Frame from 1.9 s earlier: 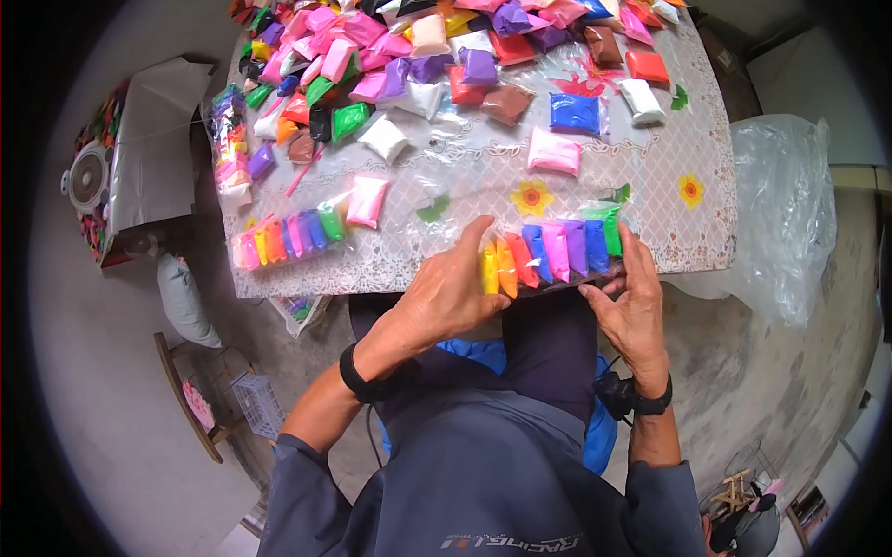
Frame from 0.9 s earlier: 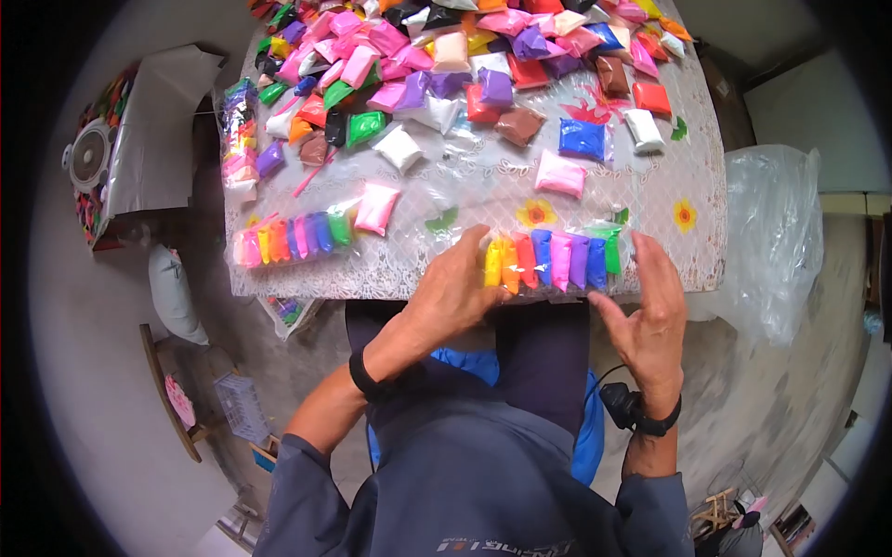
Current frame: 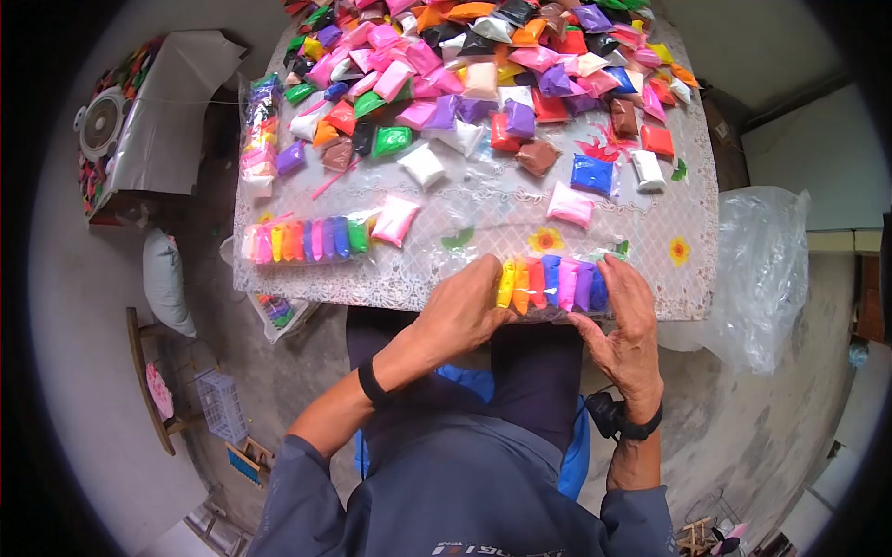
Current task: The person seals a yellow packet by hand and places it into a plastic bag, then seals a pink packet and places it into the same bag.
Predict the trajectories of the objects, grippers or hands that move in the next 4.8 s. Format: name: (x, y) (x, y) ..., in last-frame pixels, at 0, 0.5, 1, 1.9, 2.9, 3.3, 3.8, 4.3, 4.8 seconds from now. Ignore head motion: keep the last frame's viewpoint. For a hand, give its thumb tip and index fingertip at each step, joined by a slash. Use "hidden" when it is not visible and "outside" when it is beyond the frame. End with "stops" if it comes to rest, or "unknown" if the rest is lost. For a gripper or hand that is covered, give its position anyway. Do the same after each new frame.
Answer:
left hand: (511, 310)/(491, 277) (498, 319)/(490, 276) (501, 313)/(499, 263) (503, 302)/(494, 247) (505, 313)/(504, 247) (506, 310)/(500, 259) (508, 310)/(495, 252) (507, 312)/(492, 254) (510, 327)/(511, 253)
right hand: (577, 312)/(604, 262) (600, 315)/(629, 270) (607, 315)/(635, 278) (604, 308)/(628, 276) (602, 311)/(621, 283) stops

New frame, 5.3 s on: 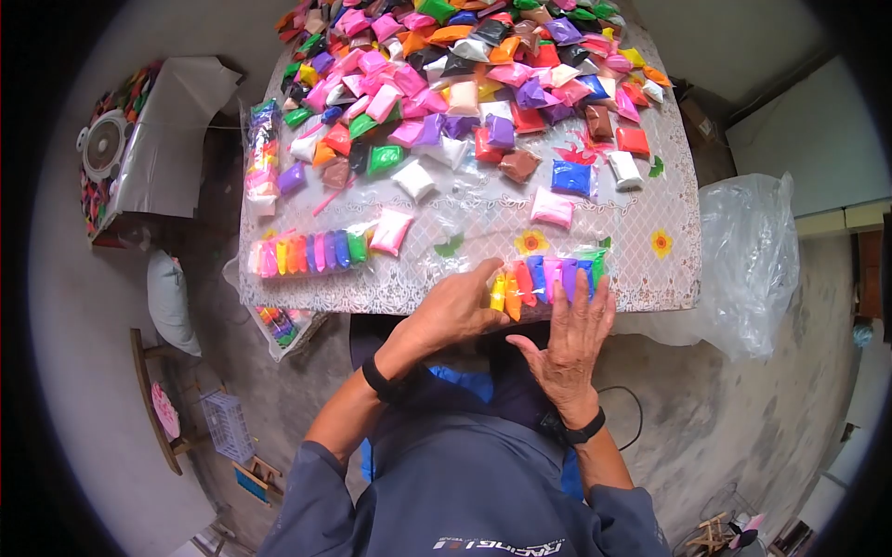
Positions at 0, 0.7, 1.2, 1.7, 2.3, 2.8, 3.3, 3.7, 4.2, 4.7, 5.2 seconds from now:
clear plastic bag with a row of coloured packets: (541, 283) (544, 281) (544, 280) (543, 281) (536, 287) (520, 290) stops
left hand: (506, 316)/(497, 259) (529, 308)/(531, 244) (537, 303)/(540, 243) (535, 290)/(531, 238) (512, 284)/(499, 233) (352, 317)/(357, 312) (373, 333)/(382, 346) (377, 327)/(379, 334) stops
right hand: (518, 332)/(565, 279) (513, 313)/(559, 266) (510, 316)/(554, 265) (501, 319)/(553, 269) (494, 323)/(545, 271) (506, 329)/(547, 286) (537, 336)/(573, 295) (574, 310)/(607, 265) (569, 253)/(576, 212) (568, 250)/(578, 219) (563, 240)/(574, 215)

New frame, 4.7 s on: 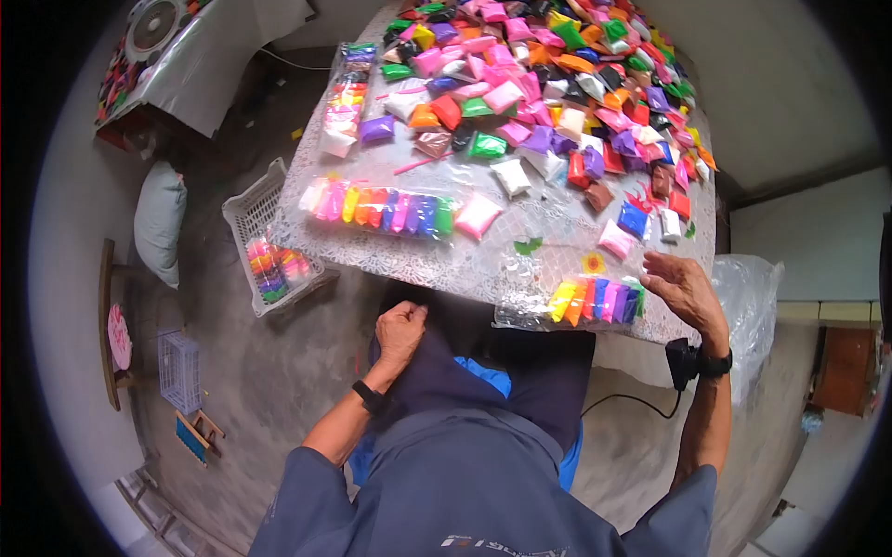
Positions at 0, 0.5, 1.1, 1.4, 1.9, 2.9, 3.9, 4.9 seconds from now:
pink packet: hidden hidden hidden hidden hidden hidden (545, 45) (515, 67)
left hand: (423, 302)/(419, 311) (421, 302)/(419, 311) (401, 301)/(401, 304) (347, 260)/(337, 248) (356, 248)/(347, 233) stops
right hand: (646, 276)/(648, 255) (641, 268)/(643, 251) (620, 277)/(624, 257) (620, 282)/(623, 262) (628, 271)/(630, 250) (595, 115)/(602, 110) (537, 48)/(546, 40) (524, 73)/(520, 76)

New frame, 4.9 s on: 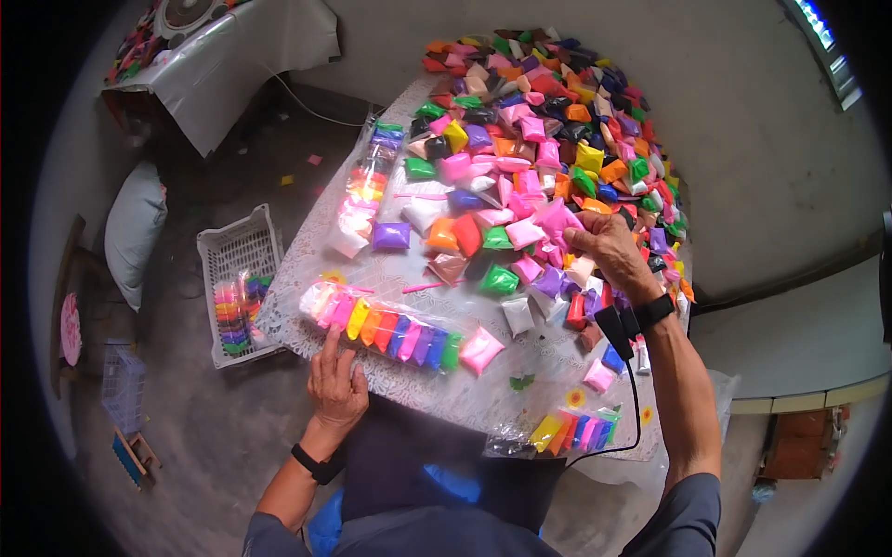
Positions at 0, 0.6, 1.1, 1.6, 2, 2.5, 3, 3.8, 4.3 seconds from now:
pink packet: (557, 219) (481, 398) (453, 492) (469, 496) (473, 504) (480, 498) (466, 490) (468, 486) (481, 484)
left hand: (354, 362)/(349, 347) (392, 421)/(371, 387) (464, 502)/(457, 488) (471, 494)/(468, 488) (476, 497)/(472, 492) (483, 503)/(481, 491) (471, 492)/(473, 475) (472, 478)/(475, 466) (490, 483)/(490, 470)
right hand: (566, 230)/(558, 227) (488, 411)/(485, 402) (456, 493)/(452, 486) (471, 501)/(467, 499) (474, 510)/(469, 505) (481, 503)/(477, 499) (468, 499)/(462, 494) (469, 495)/(464, 490) (482, 490)/(474, 487)

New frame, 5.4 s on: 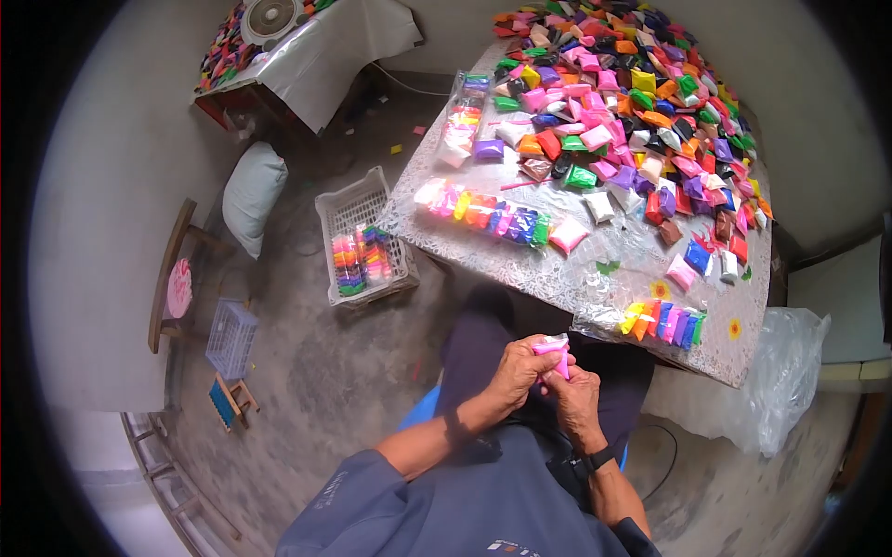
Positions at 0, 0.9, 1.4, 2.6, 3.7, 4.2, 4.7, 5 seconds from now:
pink packet: (553, 355) (561, 350) (566, 352) (573, 384) (572, 384) (572, 384) (569, 376) (563, 379)
left hand: (557, 349)/(564, 342) (570, 350)/(571, 339) (574, 351)/(575, 343) (568, 381)/(564, 377) (573, 375)/(571, 375) (573, 375)/(572, 372) (569, 371)/(567, 362) (570, 385)/(568, 369)
right hand: (546, 370)/(542, 373) (558, 364)/(557, 359) (565, 366)/(563, 356) (573, 388)/(581, 378) (581, 381)/(581, 381) (579, 383)/(584, 386) (578, 372)/(579, 373) (574, 379)/(574, 376)

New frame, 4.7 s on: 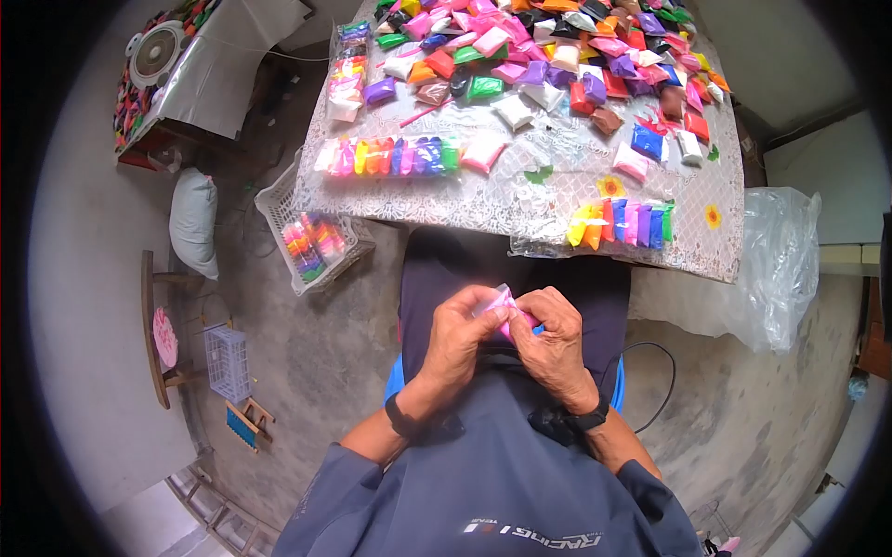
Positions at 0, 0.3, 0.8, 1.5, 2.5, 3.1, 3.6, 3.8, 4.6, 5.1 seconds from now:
left hand: (506, 307)/(505, 296) (508, 325)/(505, 305) (505, 321)/(502, 311) (505, 318)/(507, 310) (514, 313)/(516, 300) (517, 317)/(517, 307) (514, 315)/(511, 305) (516, 312)/(513, 304) (507, 311)/(508, 301) (508, 300)/(511, 295)
right hand: (517, 306)/(518, 308) (516, 315)/(516, 312) (516, 324)/(513, 317) (517, 324)/(514, 318) (527, 312)/(527, 312) (526, 321)/(527, 315) (525, 319)/(525, 316) (524, 319)/(525, 316) (521, 314)/(521, 314) (522, 305)/(521, 302)

